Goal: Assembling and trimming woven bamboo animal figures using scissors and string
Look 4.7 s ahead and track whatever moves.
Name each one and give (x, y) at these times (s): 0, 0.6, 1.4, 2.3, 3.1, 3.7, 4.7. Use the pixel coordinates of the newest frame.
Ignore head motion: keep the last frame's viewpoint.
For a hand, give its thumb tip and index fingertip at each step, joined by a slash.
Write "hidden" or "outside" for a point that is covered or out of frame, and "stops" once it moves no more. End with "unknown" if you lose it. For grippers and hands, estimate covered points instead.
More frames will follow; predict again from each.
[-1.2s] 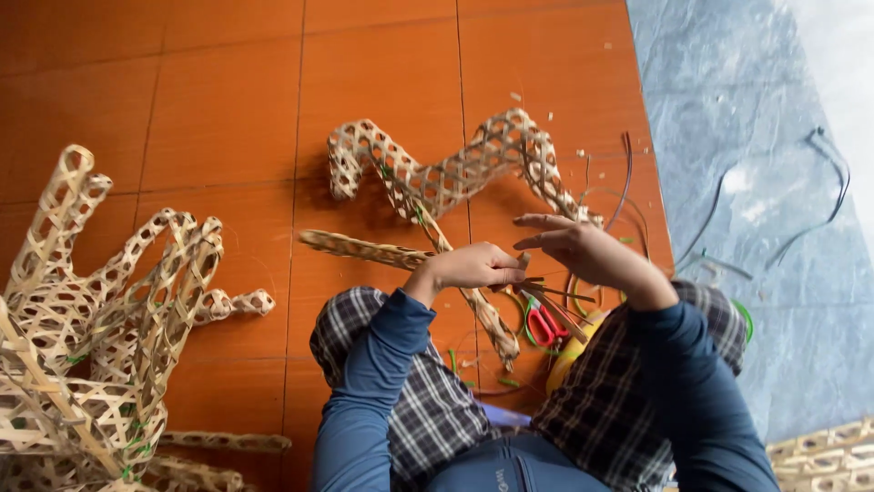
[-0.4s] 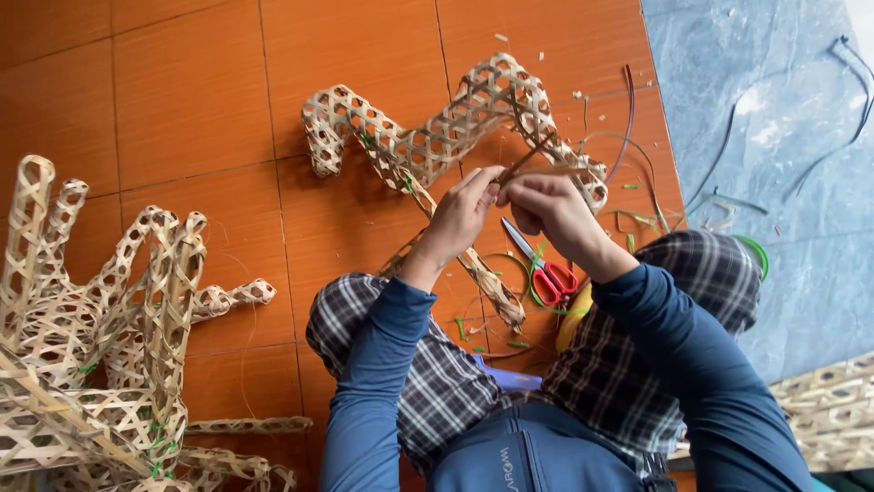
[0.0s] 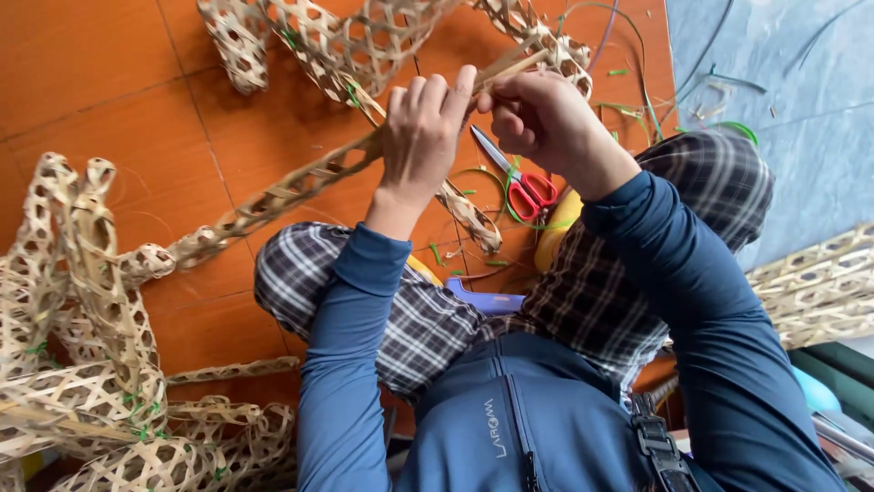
long woven bamboo tube: (325, 169) (302, 163) (323, 208) (329, 213) (338, 193) (313, 198) (436, 302)
short green tying strip: hidden hidden (448, 19) (443, 77) (468, 89) (445, 91) (424, 133)
left hand: (459, 92)/(469, 61) (406, 56)/(400, 37) (460, 93)/(415, 3) (457, 87)/(459, 101) (471, 101)/(472, 123) (441, 69)/(439, 98) (436, 142)/(433, 131)
right hand: (505, 81)/(492, 102) (502, 162)/(495, 156) (471, 49)/(477, 46) (461, 103)/(467, 140) (477, 105)/(480, 120) (450, 125)/(444, 130) (445, 149)/(440, 153)

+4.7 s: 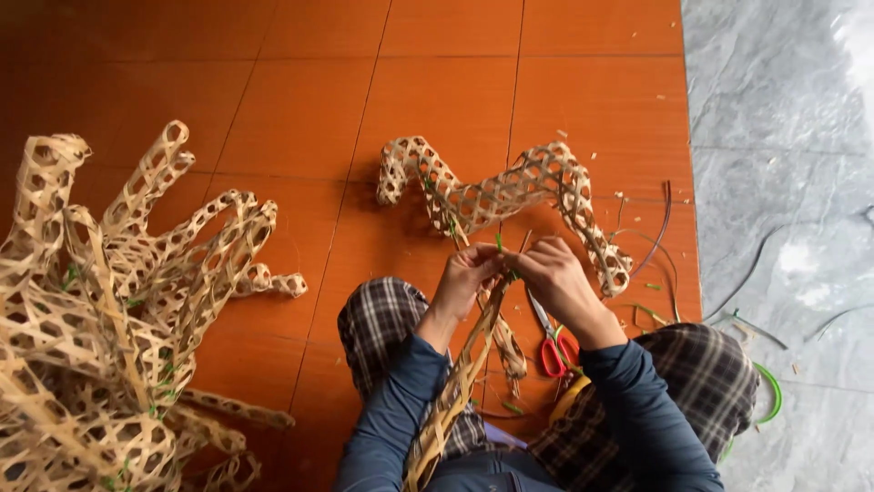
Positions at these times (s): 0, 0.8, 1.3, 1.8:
short green tying strip: (500, 249) (495, 262) (516, 275) (514, 275)
left hand: (504, 259)/(505, 253) (516, 268)/(511, 269) (516, 268)/(511, 265) (513, 273)/(509, 276)
right hand: (512, 260)/(508, 263) (515, 273)/(514, 267) stops

